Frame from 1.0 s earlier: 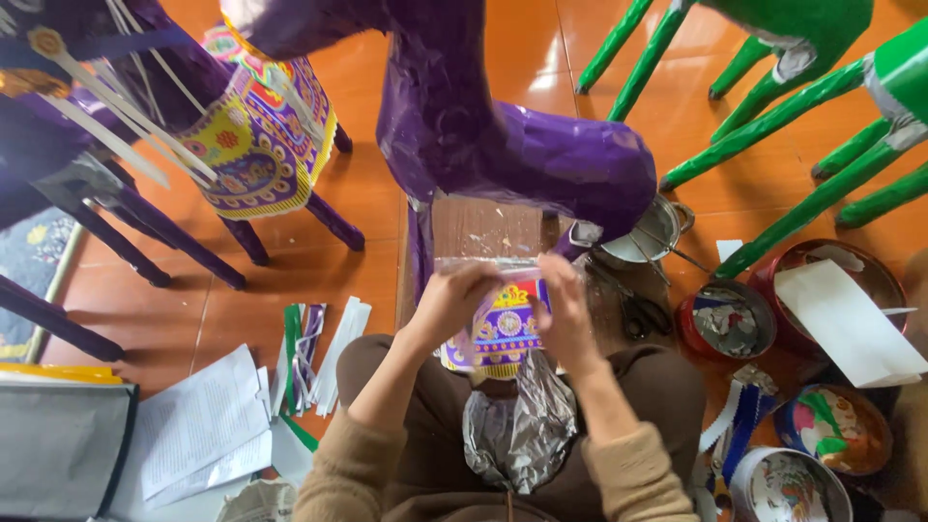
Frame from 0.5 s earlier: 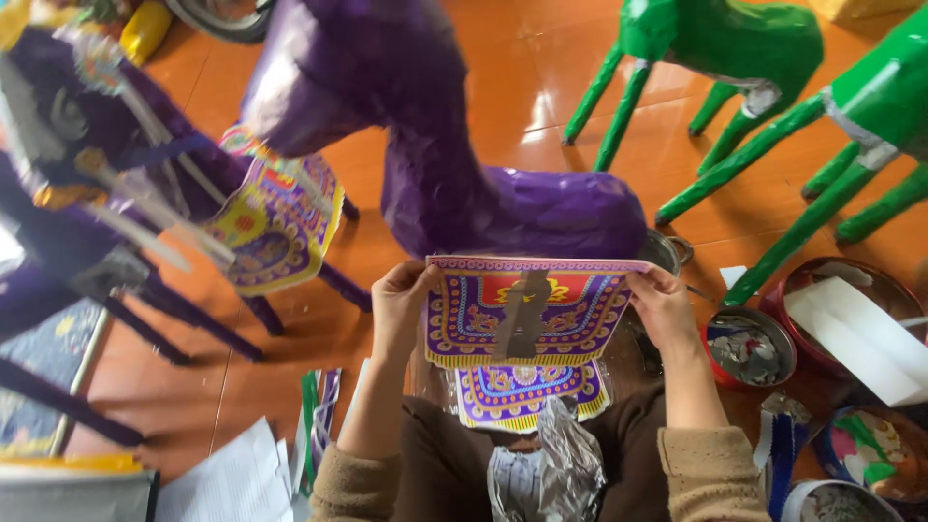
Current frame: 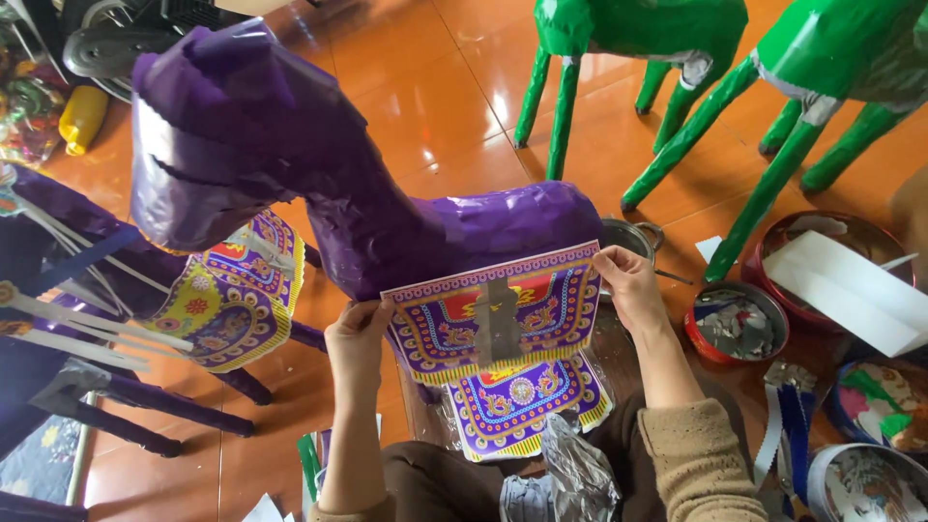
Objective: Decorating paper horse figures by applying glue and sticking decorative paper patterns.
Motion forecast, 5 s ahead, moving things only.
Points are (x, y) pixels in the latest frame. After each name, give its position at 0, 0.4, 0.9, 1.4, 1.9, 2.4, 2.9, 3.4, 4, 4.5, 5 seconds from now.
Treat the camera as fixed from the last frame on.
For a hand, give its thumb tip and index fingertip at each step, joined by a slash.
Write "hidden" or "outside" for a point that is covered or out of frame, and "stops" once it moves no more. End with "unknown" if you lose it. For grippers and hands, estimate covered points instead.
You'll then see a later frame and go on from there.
patterned paper saddle with grey strip: (496, 315) (496, 314) (496, 299) (495, 301) (493, 298) (491, 302) (494, 300) (491, 298) stops
left hand: (390, 303)/(390, 309) (392, 305)/(391, 314) (394, 295)/(384, 306) (393, 293)/(376, 305) (531, 218)/(508, 194) (526, 219)/(500, 206) (523, 218)/(504, 196) (403, 303)/(306, 261) (362, 306)/(285, 267) (324, 456)/(323, 466) (356, 425)/(355, 411)
right hand: (587, 252)/(587, 263) (589, 253)/(588, 269) (584, 248)/(592, 252) (582, 248)/(590, 255) (580, 252)/(589, 256) (596, 233)/(600, 225) (586, 228)/(603, 198) (464, 275)/(457, 213) (528, 249)/(519, 210) (583, 362)/(584, 362) (600, 349)/(600, 356)

